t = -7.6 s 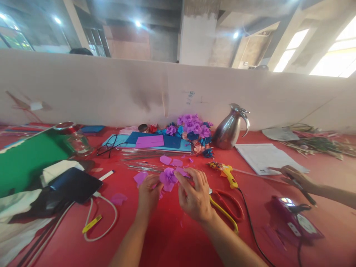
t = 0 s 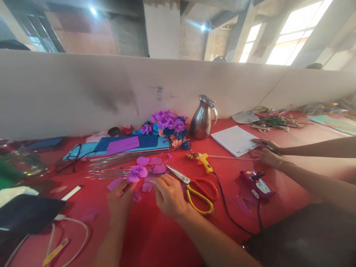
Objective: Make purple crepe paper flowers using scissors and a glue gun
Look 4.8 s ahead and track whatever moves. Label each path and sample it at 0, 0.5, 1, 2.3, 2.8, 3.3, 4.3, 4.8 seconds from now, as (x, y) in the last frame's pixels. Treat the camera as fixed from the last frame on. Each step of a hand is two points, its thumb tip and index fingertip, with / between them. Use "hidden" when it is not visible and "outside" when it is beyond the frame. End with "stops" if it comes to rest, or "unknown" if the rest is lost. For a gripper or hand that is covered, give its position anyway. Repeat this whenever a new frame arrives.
purple crepe paper flower on a wire stem: hidden (135, 173) (124, 172) (134, 173) (128, 176) (130, 172) (120, 174) (118, 174)
right hand: (155, 184)/(147, 185) (151, 179)/(147, 181) (152, 185)/(148, 186) (145, 189)/(142, 187) stops

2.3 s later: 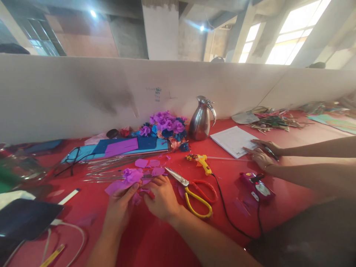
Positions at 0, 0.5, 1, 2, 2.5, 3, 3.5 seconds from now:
purple crepe paper flower on a wire stem: (132, 177) (126, 180) (127, 175) (117, 177) (116, 178) (120, 177) (124, 177)
left hand: (139, 186)/(138, 183) (139, 186)/(137, 186) (137, 185)/(135, 183) (134, 187)/(132, 184) (131, 187)/(130, 186) unknown

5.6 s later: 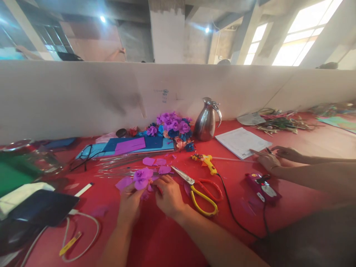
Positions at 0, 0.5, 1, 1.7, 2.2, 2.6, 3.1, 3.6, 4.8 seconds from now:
purple crepe paper flower on a wire stem: (142, 178) (123, 177) (127, 175) (134, 172) (134, 174) (136, 173) (141, 174) (134, 173) (158, 169)
left hand: (150, 183)/(149, 182) (138, 181)/(136, 182) unknown
right hand: (155, 188)/(150, 189) (157, 190)/(151, 190) (163, 176)/(161, 184) (187, 178)/(181, 168) (186, 180)/(182, 178) (176, 183)/(169, 184) (154, 187)/(149, 188) (156, 190)/(150, 192) (157, 193)/(157, 196)

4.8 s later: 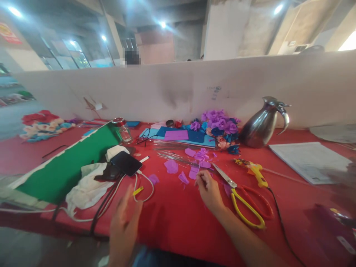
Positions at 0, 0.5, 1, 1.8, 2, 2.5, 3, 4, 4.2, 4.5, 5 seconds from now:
purple crepe paper flower on a wire stem: (202, 158) (200, 159) (200, 158) (187, 142) (189, 144) (191, 151) (193, 155) (190, 150) (189, 149) (184, 146) (185, 144)
left hand: (141, 201)/(135, 189) (129, 171)/(125, 170) (151, 173)/(149, 168) (196, 155)/(195, 153) (196, 156)/(195, 154) (197, 161)/(197, 159) (199, 165)/(197, 165) (198, 160)/(196, 160) (197, 160)/(195, 159) (196, 159)/(195, 160) (193, 157)/(191, 156)
right hand: (198, 178)/(198, 181) (198, 179)/(197, 179) (198, 178)/(196, 179) (201, 165)/(196, 166) (202, 165)/(198, 165) (196, 171)/(193, 169) (198, 170)/(194, 172) (198, 170)/(194, 169) (198, 171)/(193, 169) (198, 172)/(193, 170) (201, 166)/(197, 169)

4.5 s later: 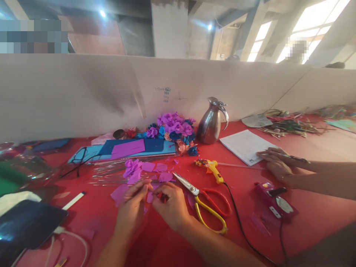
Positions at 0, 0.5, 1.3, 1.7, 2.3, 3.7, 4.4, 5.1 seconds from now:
purple crepe paper flower on a wire stem: (133, 171) (135, 167) (151, 170) (142, 172) (143, 166) (142, 175) (143, 167) (143, 173)
left hand: (150, 185)/(150, 184) (147, 182)/(146, 179) (156, 189)/(159, 184) (152, 189)/(153, 184) (150, 185)/(149, 181) (152, 188)/(149, 185) (150, 185)/(148, 181) (152, 186)/(151, 182)
right hand: (157, 198)/(150, 199) (158, 191)/(154, 196) (157, 196)/(154, 191) (155, 197)/(153, 201) (159, 188)/(161, 196) (155, 193)/(152, 197) (158, 189)/(155, 190) (155, 194)/(153, 188)

